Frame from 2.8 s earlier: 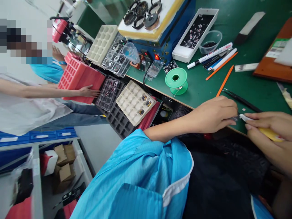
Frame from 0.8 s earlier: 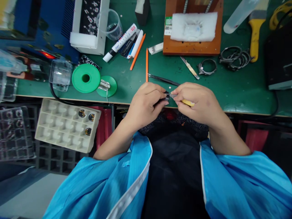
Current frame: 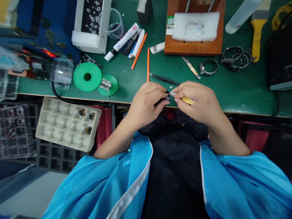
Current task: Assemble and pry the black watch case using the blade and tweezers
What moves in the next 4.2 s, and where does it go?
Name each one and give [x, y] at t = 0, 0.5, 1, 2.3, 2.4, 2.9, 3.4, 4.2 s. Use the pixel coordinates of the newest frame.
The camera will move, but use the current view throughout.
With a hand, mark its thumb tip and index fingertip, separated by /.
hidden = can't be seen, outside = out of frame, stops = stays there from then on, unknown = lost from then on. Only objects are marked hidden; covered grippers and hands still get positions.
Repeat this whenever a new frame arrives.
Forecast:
black round watch case: [167, 96] [167, 96] [167, 96] [167, 96] [164, 97] [166, 103] [176, 92] [200, 85]
yellow-handled blade: [184, 99] [184, 99] [184, 99] [185, 96] [185, 94] [188, 95] [189, 94] [187, 93]
left hand: [168, 101]/[167, 99] [168, 100]/[167, 99] [168, 101]/[167, 99] [168, 101]/[168, 97] [168, 101]/[170, 90] [171, 110]/[169, 104] [183, 98]/[180, 94] [159, 121]/[158, 117]
right hand: [179, 101]/[178, 104] [179, 101]/[178, 104] [179, 100]/[178, 104] [180, 98]/[177, 100] [180, 96]/[176, 97] [181, 98]/[179, 93] [188, 100]/[187, 93] [197, 87]/[197, 88]

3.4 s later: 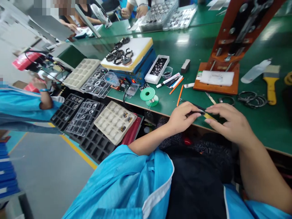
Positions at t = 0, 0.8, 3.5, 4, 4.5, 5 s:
black round watch case: [198, 111] [217, 110] [217, 112] [216, 112] [219, 87] [209, 85]
left hand: [203, 115]/[201, 114] [177, 140]/[176, 136] unknown
right hand: [206, 119]/[206, 114] [215, 112]/[215, 113] [217, 113]/[216, 115] [218, 113]/[216, 115] [225, 92]/[223, 95] [210, 88]/[212, 92]

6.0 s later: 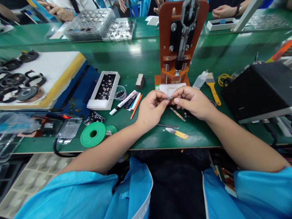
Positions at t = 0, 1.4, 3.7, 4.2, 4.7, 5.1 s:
black round watch case: [170, 99] [168, 100] [170, 103] [169, 102] [170, 105] [170, 107]
right hand: [173, 102]/[172, 98] [173, 101]/[177, 99] [170, 102]/[176, 102] [180, 99]/[180, 98] [175, 100]/[174, 100] [175, 104]/[174, 105]

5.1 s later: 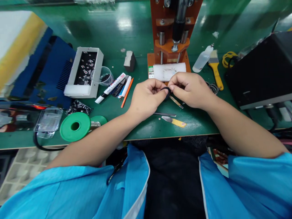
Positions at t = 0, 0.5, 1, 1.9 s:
black round watch case: [166, 92] [166, 88] [162, 86] [167, 88]
left hand: [168, 90]/[166, 91] [168, 86]/[167, 88] [164, 82]/[160, 85] [167, 89]/[166, 90]
right hand: [173, 88]/[171, 90] [170, 82]/[173, 85] [176, 76]/[178, 79] [171, 85]/[172, 86]

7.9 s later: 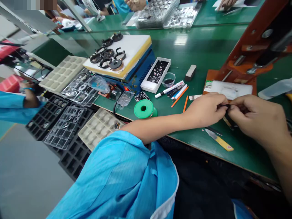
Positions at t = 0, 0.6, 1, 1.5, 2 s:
black round watch case: [227, 108] [229, 106] [229, 104] [226, 100] [203, 134]
left hand: [226, 106]/[222, 110] [231, 104]/[224, 107] [229, 103]/[223, 105] [224, 99]/[222, 100] [202, 134]/[201, 130]
right hand: [233, 110]/[230, 107] [235, 108]/[234, 105] [239, 107]/[235, 104] [244, 101]/[240, 97] [243, 102]/[240, 94]

